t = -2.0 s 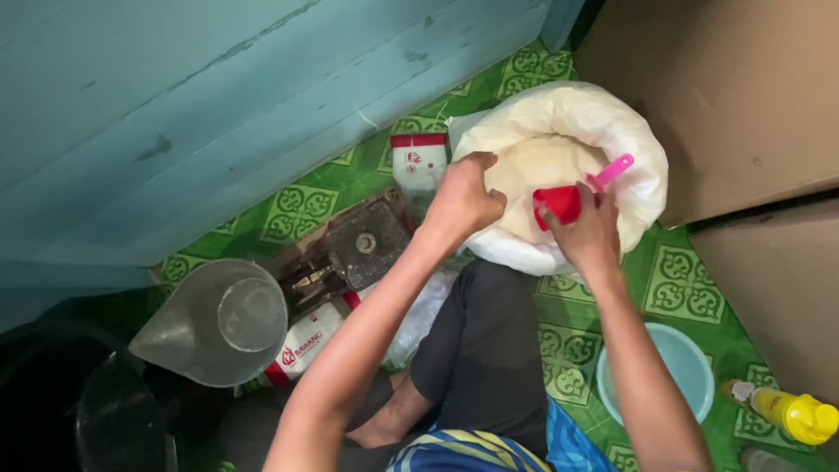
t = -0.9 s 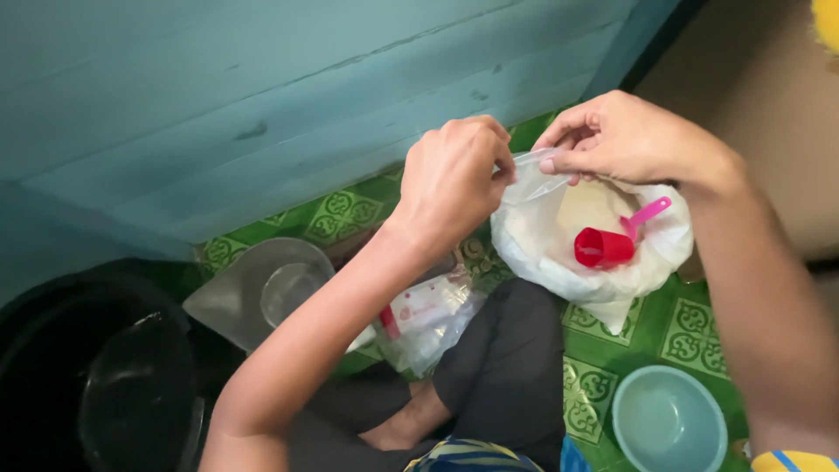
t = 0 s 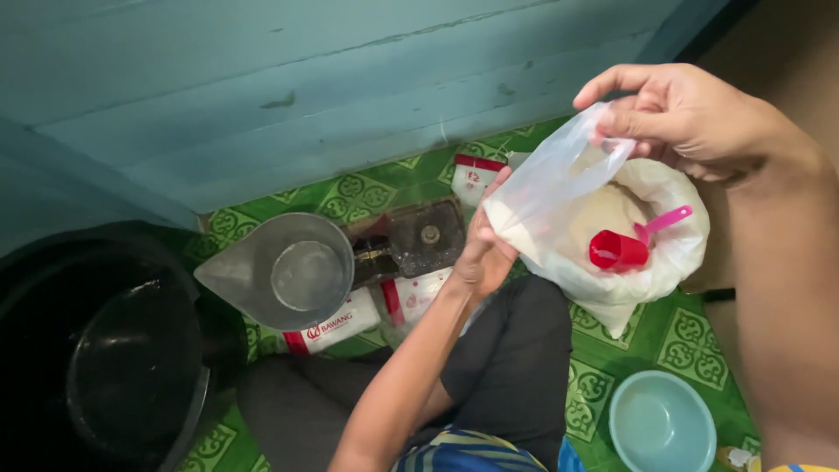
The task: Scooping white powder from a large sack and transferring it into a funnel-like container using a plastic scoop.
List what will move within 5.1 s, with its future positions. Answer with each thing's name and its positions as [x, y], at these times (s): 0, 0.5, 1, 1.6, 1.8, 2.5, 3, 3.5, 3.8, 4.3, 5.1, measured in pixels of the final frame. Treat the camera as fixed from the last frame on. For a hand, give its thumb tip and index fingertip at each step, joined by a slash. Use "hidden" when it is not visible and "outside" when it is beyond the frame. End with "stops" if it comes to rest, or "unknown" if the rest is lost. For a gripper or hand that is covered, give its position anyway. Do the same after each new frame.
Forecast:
small clear plastic bag: [556, 180] [538, 187] [538, 189] [544, 200] [546, 198] [550, 195] [612, 199] [614, 186] [591, 185] [579, 215] [556, 202]
left hand: [497, 237]/[509, 170] [486, 220]/[479, 212] [489, 222]/[490, 219] [494, 234]/[492, 224] [506, 245]/[496, 224] [496, 246]/[496, 218] [442, 262]/[506, 194] [460, 296]/[460, 294] [487, 246]/[482, 242] [587, 176]/[571, 171] [535, 193]/[542, 196]
right hand: [606, 127]/[581, 109] [655, 151]/[635, 102] [572, 158]/[586, 147] [576, 159]/[587, 147] [580, 156]/[590, 148] [588, 163]/[598, 151] [682, 180]/[687, 175] [638, 167]/[651, 156] [613, 166]/[619, 151] [572, 192]/[588, 193] [568, 179]/[567, 182]

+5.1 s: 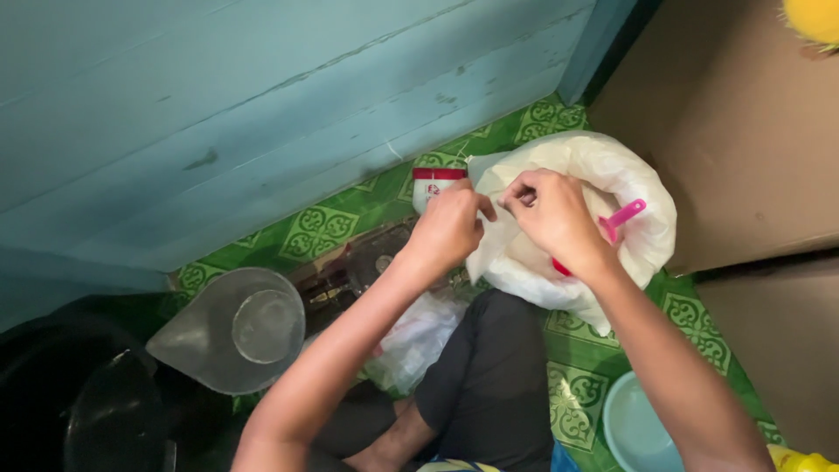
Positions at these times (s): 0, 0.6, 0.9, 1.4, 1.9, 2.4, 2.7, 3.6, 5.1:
red plastic scoop cup: [564, 265] [564, 265] [564, 265] [573, 250] [567, 250] [574, 215] [561, 210] [597, 192] [555, 184]
small clear plastic bag: [501, 229] [499, 227] [508, 228] [511, 223] [512, 218] [512, 215] [514, 211] [534, 205] [525, 207]
left hand: [478, 222]/[486, 225] [475, 231]/[493, 212] [481, 240]/[497, 220] [486, 233]/[500, 211] [491, 231]/[501, 203] [494, 228]/[505, 197] [496, 224]/[507, 193] [517, 217]/[520, 181] [542, 220]/[530, 184]
right hand: [508, 204]/[508, 207] [507, 198]/[510, 199] [508, 201]/[516, 199] [564, 245]/[596, 239] [554, 275]/[583, 228] [554, 237]/[582, 194] [540, 233]/[564, 197] [617, 185]/[623, 184] [534, 170]/[587, 167]

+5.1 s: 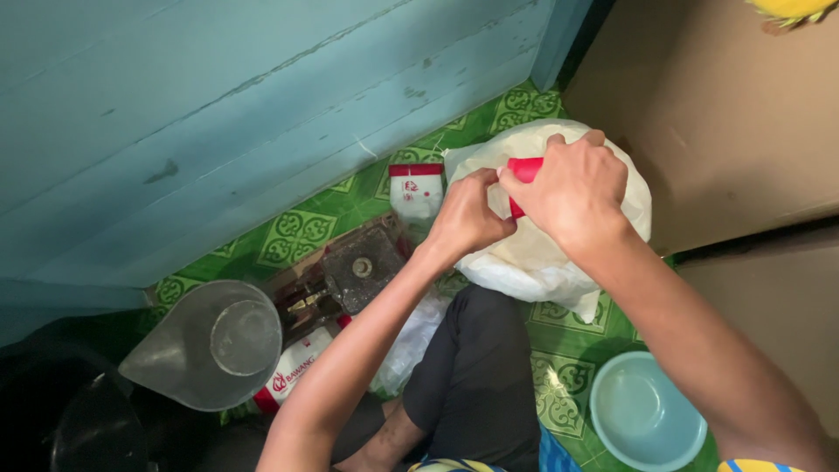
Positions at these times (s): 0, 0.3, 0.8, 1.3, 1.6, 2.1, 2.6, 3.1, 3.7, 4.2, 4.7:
red plastic scoop cup: [530, 181] [524, 179] [517, 175] [510, 174] [510, 172] [563, 203] [526, 251] [514, 250] [522, 256] [536, 257] [533, 257]
small clear plastic bag: [502, 205] [500, 204] [496, 202] [492, 203] [491, 202] [501, 207] [501, 211] [483, 210] [499, 205] [505, 211] [505, 209]
left hand: [520, 218]/[507, 180] [519, 218]/[505, 180] [516, 220]/[501, 183] [513, 225]/[496, 186] [511, 221]/[494, 183] [489, 227]/[491, 184] [484, 206]/[497, 192] [452, 209]/[464, 193] [484, 221]/[485, 185] [476, 220]/[489, 188] [473, 219]/[489, 188]
right hand: [508, 166]/[564, 160] [508, 167]/[561, 160] [506, 168]/[555, 156] [498, 173]/[549, 156] [501, 167]/[550, 152] [588, 181]/[579, 187] [522, 246]/[513, 207] [513, 255]/[516, 218] [517, 259]/[516, 219] [532, 255]/[525, 213] [533, 246]/[522, 200]

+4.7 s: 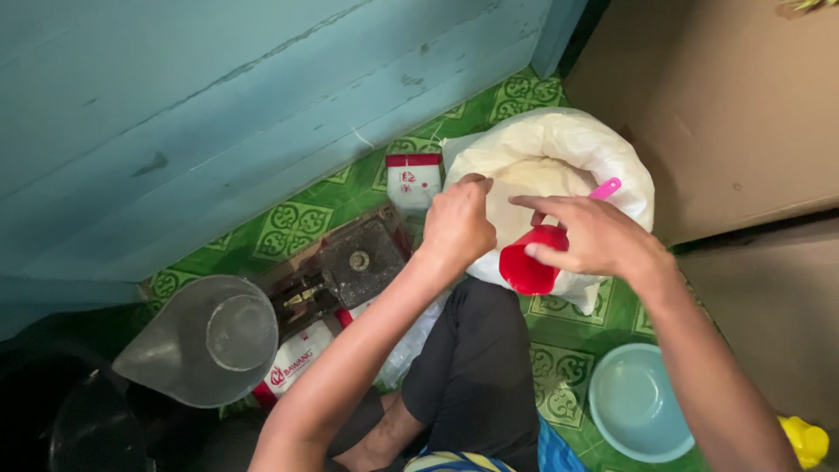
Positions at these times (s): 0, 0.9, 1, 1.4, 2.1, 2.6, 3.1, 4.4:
red plastic scoop cup: [534, 260] [551, 217] [548, 218] [554, 215] [552, 187] [525, 185] [524, 178] [513, 173]
small clear plastic bag: [505, 210] [507, 210] [506, 209] [506, 208] [503, 202] [497, 205] [492, 205] [490, 219]
left hand: [472, 221]/[488, 187] [484, 224]/[490, 184] [485, 224]/[491, 183] [488, 223]/[490, 180] [482, 220]/[486, 173] [497, 219]/[494, 173] [502, 220]/[496, 177] [507, 213]/[490, 176]
right hand: [534, 249]/[522, 200] [529, 235]/[555, 196] [521, 238]/[549, 194] [539, 224]/[563, 195] [543, 181]/[563, 161] [497, 183]/[544, 164] [488, 181]/[544, 159] [484, 183]/[537, 148]

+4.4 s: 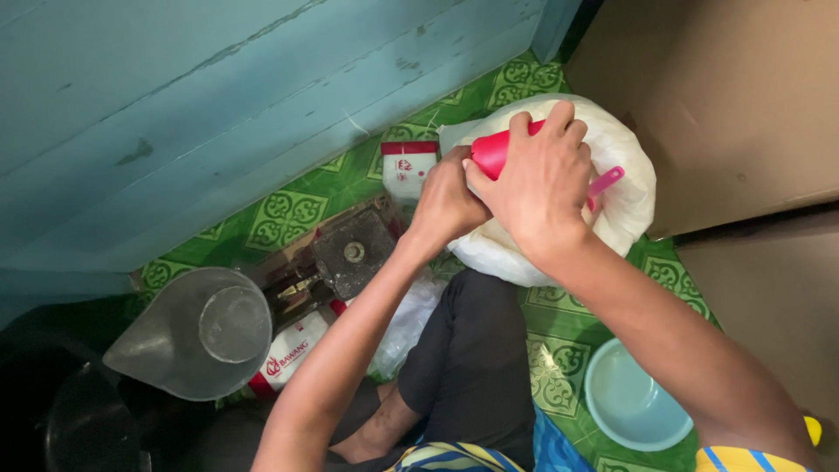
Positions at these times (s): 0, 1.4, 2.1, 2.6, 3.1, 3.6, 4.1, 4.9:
red plastic scoop cup: [503, 152] [500, 236] [505, 238] [518, 227] [548, 183] [536, 178] [543, 192] [547, 156]
small clear plastic bag: [481, 201] [480, 186] [484, 187] [487, 183] [493, 182] [489, 177] [488, 177] [495, 176]
left hand: [498, 194]/[481, 157] [465, 200]/[471, 164] [457, 187]/[470, 165] [462, 195]/[469, 161] [472, 194]/[476, 157] [475, 194]/[477, 151] [477, 193]/[475, 148] [488, 199]/[482, 153]
right hand: [475, 164]/[528, 125] [504, 250]/[501, 196] [512, 259]/[509, 200] [528, 230]/[513, 170] [532, 214]/[553, 162] [515, 196]/[541, 159] [538, 189]/[563, 177] [546, 139]/[571, 138]

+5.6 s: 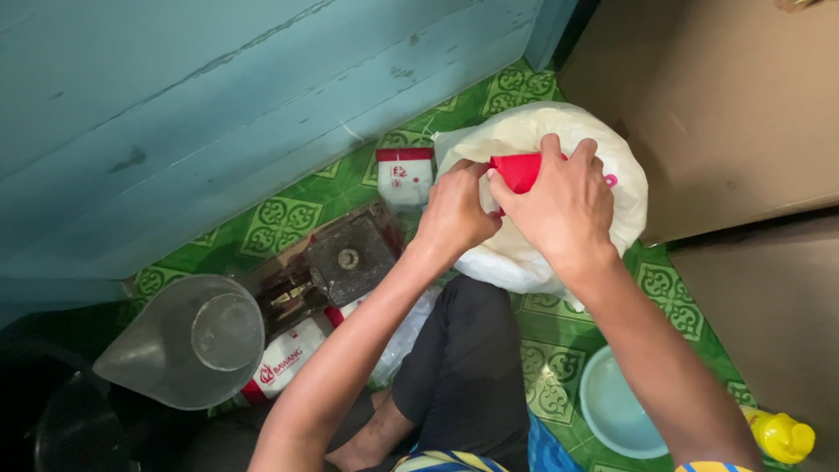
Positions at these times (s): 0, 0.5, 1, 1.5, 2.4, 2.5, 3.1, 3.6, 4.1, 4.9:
red plastic scoop cup: [523, 176] [515, 173] [508, 172] [498, 171] [488, 166] [504, 167] [537, 236] [511, 249] [513, 249] [530, 165]
small clear plastic bag: [490, 195] [484, 199] [482, 203] [478, 207] [469, 202] [472, 193] [490, 192] [491, 194] [491, 199] [486, 194]
left hand: [496, 216]/[489, 168] [495, 215]/[488, 172] [492, 216]/[486, 178] [492, 212]/[484, 176] [482, 210]/[474, 169] [482, 212]/[473, 167] [475, 212]/[477, 165] [472, 203]/[486, 171] [468, 210]/[475, 179] [467, 213]/[477, 165]
right hand: [490, 176]/[545, 159] [483, 175]/[538, 155] [484, 176]/[535, 156] [477, 182]/[528, 151] [464, 176]/[520, 140] [479, 172]/[534, 142] [556, 241]/[542, 176] [513, 255]/[508, 214] [517, 260]/[509, 212] [515, 192]/[532, 150]

